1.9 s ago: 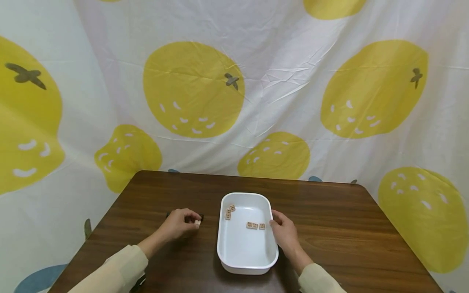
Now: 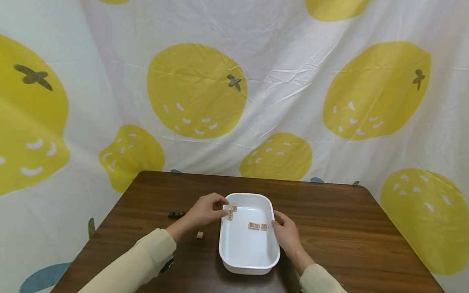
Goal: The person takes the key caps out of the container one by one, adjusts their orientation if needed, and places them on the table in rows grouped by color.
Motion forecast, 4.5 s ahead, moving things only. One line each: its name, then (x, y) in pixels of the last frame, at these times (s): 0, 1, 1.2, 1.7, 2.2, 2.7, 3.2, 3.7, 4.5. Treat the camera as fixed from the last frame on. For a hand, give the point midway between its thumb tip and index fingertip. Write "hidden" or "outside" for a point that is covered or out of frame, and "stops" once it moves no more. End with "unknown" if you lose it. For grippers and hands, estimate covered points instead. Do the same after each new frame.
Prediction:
beige keycap: (251, 225) (251, 225) (251, 225) (253, 215) (254, 208) (245, 203) (221, 202) (197, 220) (194, 233)
left hand: (231, 205) (253, 218) (253, 219) (255, 214) (256, 206) (250, 200) (227, 200) (203, 215) (201, 229)

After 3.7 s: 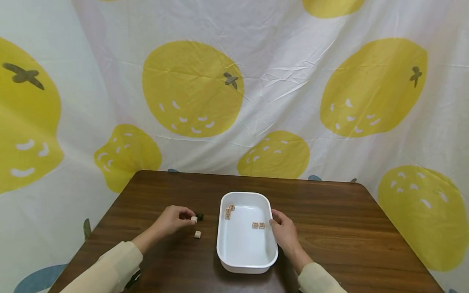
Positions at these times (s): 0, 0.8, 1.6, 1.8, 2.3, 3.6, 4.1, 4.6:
beige keycap: (194, 220) (191, 233) stops
left hand: (201, 215) (198, 229) (203, 217) (219, 203) (257, 209) (255, 217) (256, 217) (258, 214)

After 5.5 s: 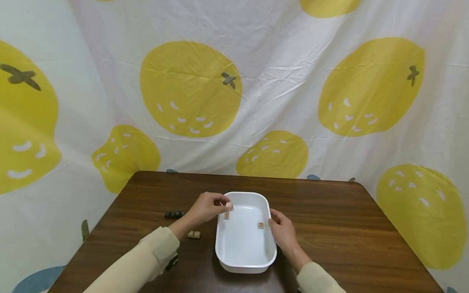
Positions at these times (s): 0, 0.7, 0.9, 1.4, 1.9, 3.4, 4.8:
beige keycap: (229, 205) (190, 218) (184, 225) (185, 233) stops
left hand: (233, 202) (197, 215) (192, 221) (191, 229) (193, 230) (259, 216) (261, 216)

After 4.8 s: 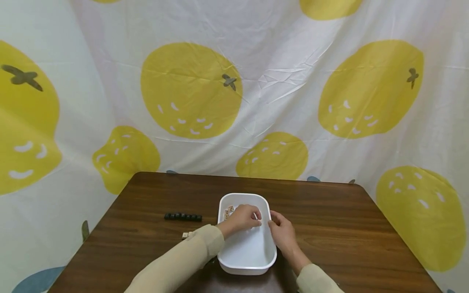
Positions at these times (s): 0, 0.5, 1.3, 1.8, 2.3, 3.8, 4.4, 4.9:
beige keycap: (259, 222) (255, 219) (226, 208) (188, 218) (178, 232) hidden hidden hidden
left hand: (261, 218) (258, 216) (230, 205) (195, 214) (185, 227) (222, 204) (232, 205) (231, 208)

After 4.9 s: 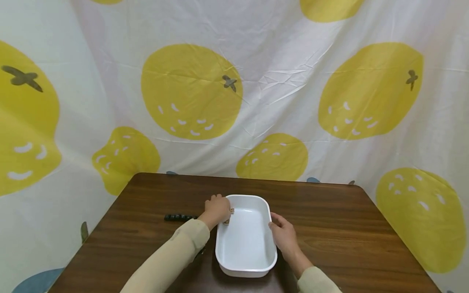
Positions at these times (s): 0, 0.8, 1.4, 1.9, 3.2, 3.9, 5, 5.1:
beige keycap: hidden (233, 207) (235, 199) (231, 200) (176, 224) (174, 235) stops
left hand: (231, 209) (237, 205) (240, 197) (236, 195) (185, 219) (182, 231) (190, 212) (197, 207)

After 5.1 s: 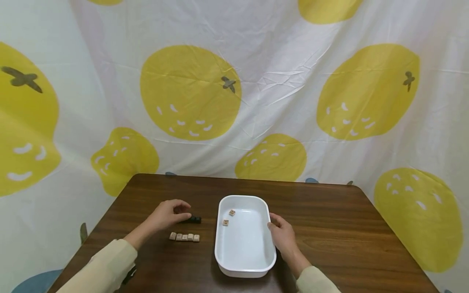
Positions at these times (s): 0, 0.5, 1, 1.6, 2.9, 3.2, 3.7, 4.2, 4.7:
beige keycap: (226, 223) (226, 223) (226, 223) hidden (233, 206) (232, 205) (228, 201) (213, 206) (182, 212)
left hand: (196, 208) (230, 209) (231, 214) (228, 213) (238, 203) (236, 202) (233, 199) (220, 201) (190, 207)

